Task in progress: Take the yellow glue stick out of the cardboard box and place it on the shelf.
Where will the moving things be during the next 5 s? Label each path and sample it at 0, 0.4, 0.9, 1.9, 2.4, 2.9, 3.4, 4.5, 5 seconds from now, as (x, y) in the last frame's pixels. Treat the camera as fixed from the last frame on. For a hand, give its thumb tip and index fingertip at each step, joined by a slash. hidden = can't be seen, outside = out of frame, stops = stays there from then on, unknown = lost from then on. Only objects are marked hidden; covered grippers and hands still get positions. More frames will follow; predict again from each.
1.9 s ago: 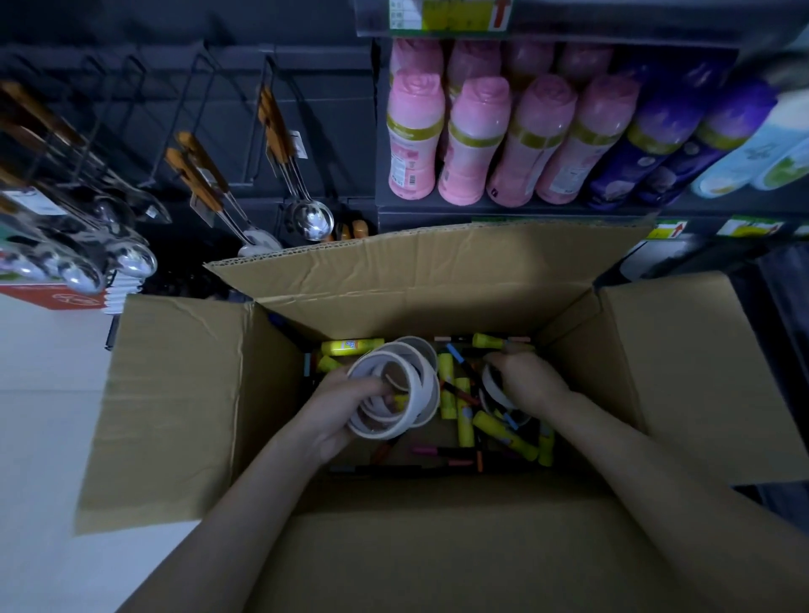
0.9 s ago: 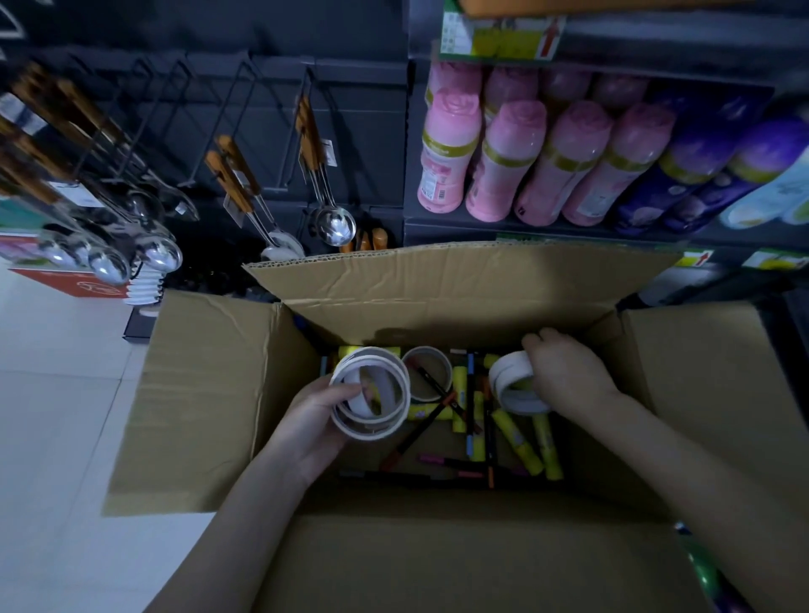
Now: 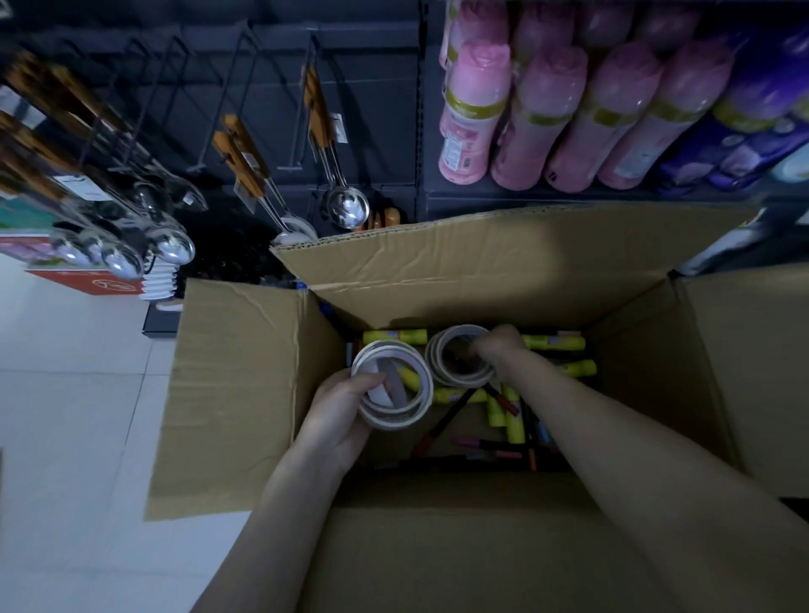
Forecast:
bunch of white tape rolls: (393, 384) (392, 385) (393, 388) (737, 466) outside outside outside outside outside
bunch of white tape rolls: (461, 355) (462, 360) (492, 362) outside outside outside outside outside outside
left hand: (386, 375)/(393, 368) (383, 375)/(389, 364) (386, 378)/(394, 371) (752, 466)/(779, 453) outside outside outside outside outside
right hand: (470, 351)/(477, 353) (474, 340)/(482, 347) (502, 345)/(506, 338) outside outside outside outside outside outside

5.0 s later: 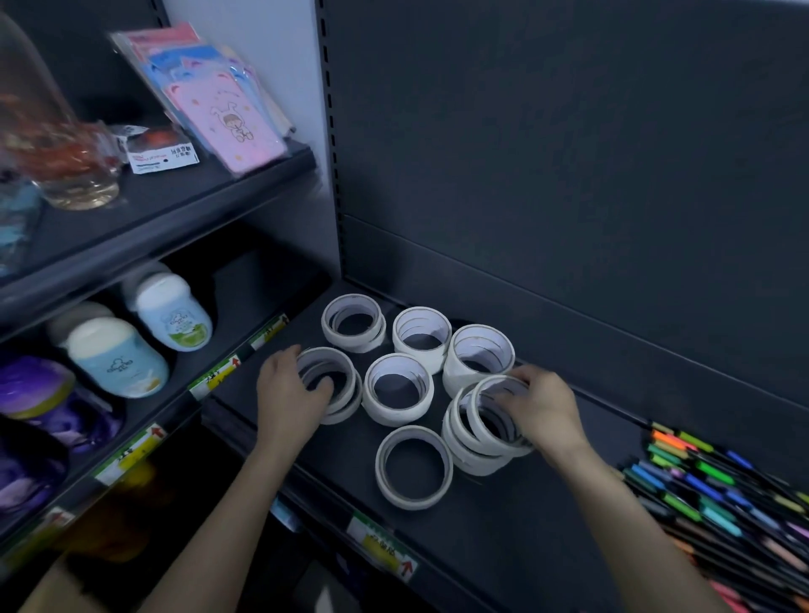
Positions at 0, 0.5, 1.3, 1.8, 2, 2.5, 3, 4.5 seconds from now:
left hand: (328, 380)/(301, 353) (345, 437)/(328, 405) outside outside outside outside outside outside
right hand: (496, 389)/(495, 384) (546, 422)/(532, 412) outside outside outside outside outside outside

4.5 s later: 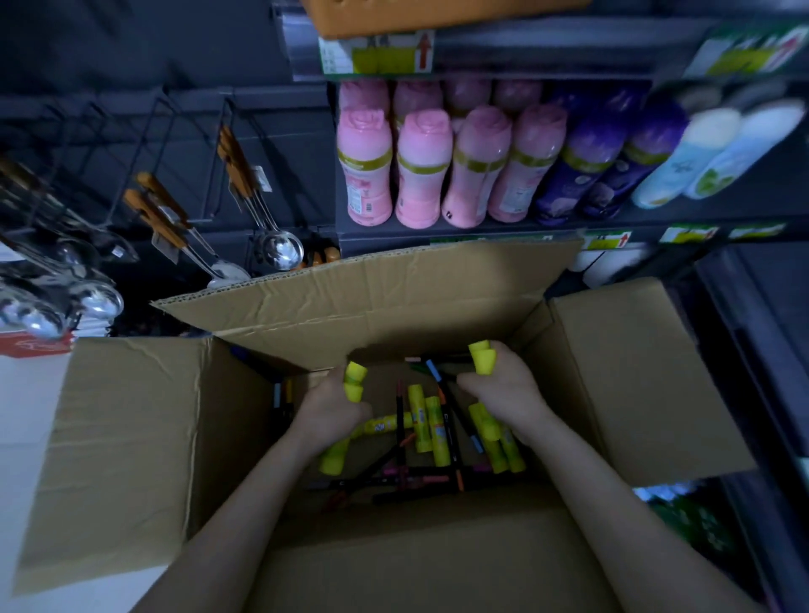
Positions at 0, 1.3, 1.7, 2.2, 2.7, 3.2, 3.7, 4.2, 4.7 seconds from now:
bunch of yellow glue sticks: (344, 417) outside outside hidden hidden outside hidden hidden hidden
bunch of yellow glue sticks: (484, 367) outside hidden hidden hidden hidden hidden hidden hidden
left hand: (373, 409)/(359, 394) outside unknown
right hand: (459, 377)/(464, 364) outside unknown

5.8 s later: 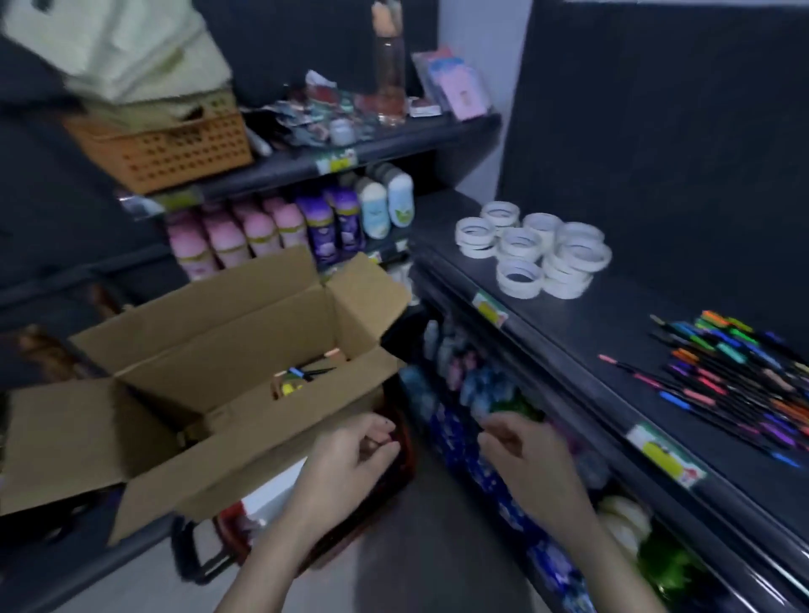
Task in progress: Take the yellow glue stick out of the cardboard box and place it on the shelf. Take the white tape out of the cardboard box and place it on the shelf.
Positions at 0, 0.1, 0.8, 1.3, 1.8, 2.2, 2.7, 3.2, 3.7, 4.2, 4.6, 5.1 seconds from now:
bunch of yellow glue sticks: hidden hidden (291, 403) (291, 403) (291, 403) (271, 402) (291, 396) (291, 389) (279, 396) (266, 349) (274, 315) (372, 330)
bunch of yellow glue sticks: hidden hidden (334, 373) (334, 373) (331, 372) (339, 386) (332, 393) (327, 381) (318, 373) (318, 335) (330, 312) (464, 387)
left hand: (394, 447)/(399, 432) (348, 429)/(350, 418) (228, 365)/(229, 364) (222, 417)/(213, 428) (263, 410)/(258, 407) (248, 415)/(245, 423) (300, 396)/(276, 395) (284, 408)/(273, 395) (287, 406)/(277, 399) (284, 355)/(275, 354) (293, 319)/(287, 314) (392, 343)/(379, 328)
right hand: (482, 431)/(474, 418) (429, 409)/(422, 397) (307, 325)/(306, 321) (316, 355)/(317, 354) (314, 370)/(324, 373) (332, 388)/(337, 391) (333, 395)/(333, 369) (334, 377)/(338, 366) (322, 376)/(326, 378) (300, 339)/(305, 334) (312, 309)/(318, 302) (444, 368)/(456, 362)

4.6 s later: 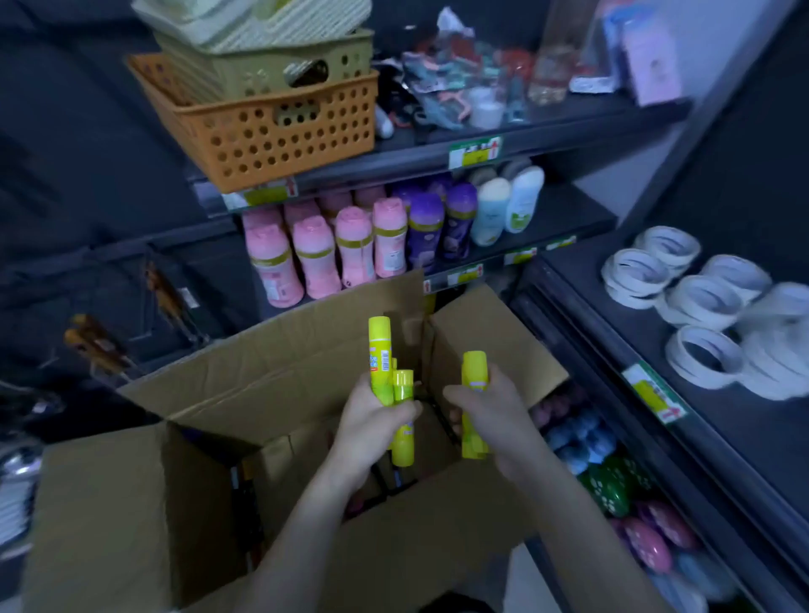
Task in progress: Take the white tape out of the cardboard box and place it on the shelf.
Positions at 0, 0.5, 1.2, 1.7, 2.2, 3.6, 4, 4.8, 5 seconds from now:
bunch of yellow glue sticks: (391, 391) (558, 475) outside outside outside outside outside outside outside
bunch of yellow glue sticks: (474, 404) outside hidden hidden hidden outside outside hidden hidden
left hand: (421, 408)/(409, 393) (597, 515)/(587, 494) outside outside outside outside outside outside outside
right hand: (444, 389)/(455, 383) (700, 598)/(742, 612) outside unknown

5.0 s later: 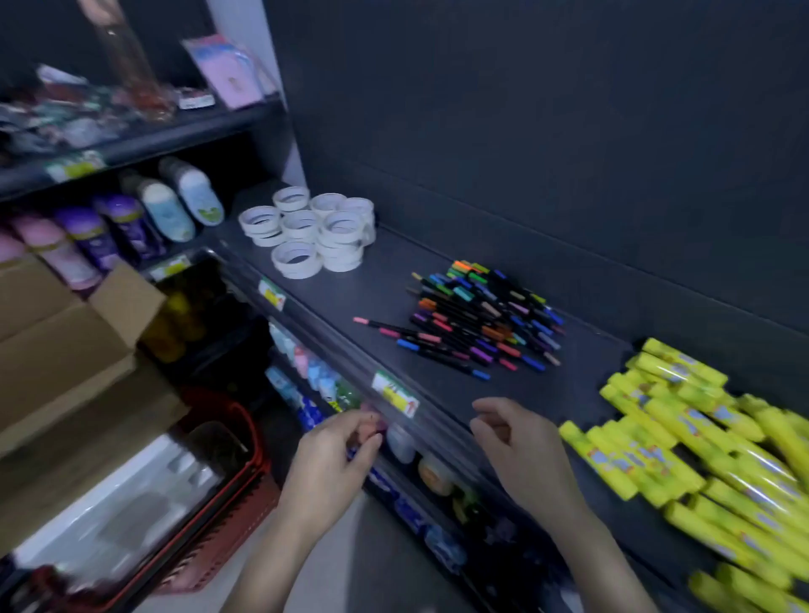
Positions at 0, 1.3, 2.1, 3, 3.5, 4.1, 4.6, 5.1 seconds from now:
bunch of black pens with colored caps: hidden outside outside outside outside outside (20, 492) outside
left hand: (379, 439)/(383, 425) outside outside outside outside (3, 490)/(5, 499) (15, 516)/(38, 511) outside
right hand: (475, 421)/(470, 407) (36, 340)/(35, 336) (43, 372)/(49, 369) (48, 387)/(54, 381) (53, 385)/(59, 385) (51, 385)/(57, 385) (57, 385)/(64, 384) (114, 390)/(101, 379)

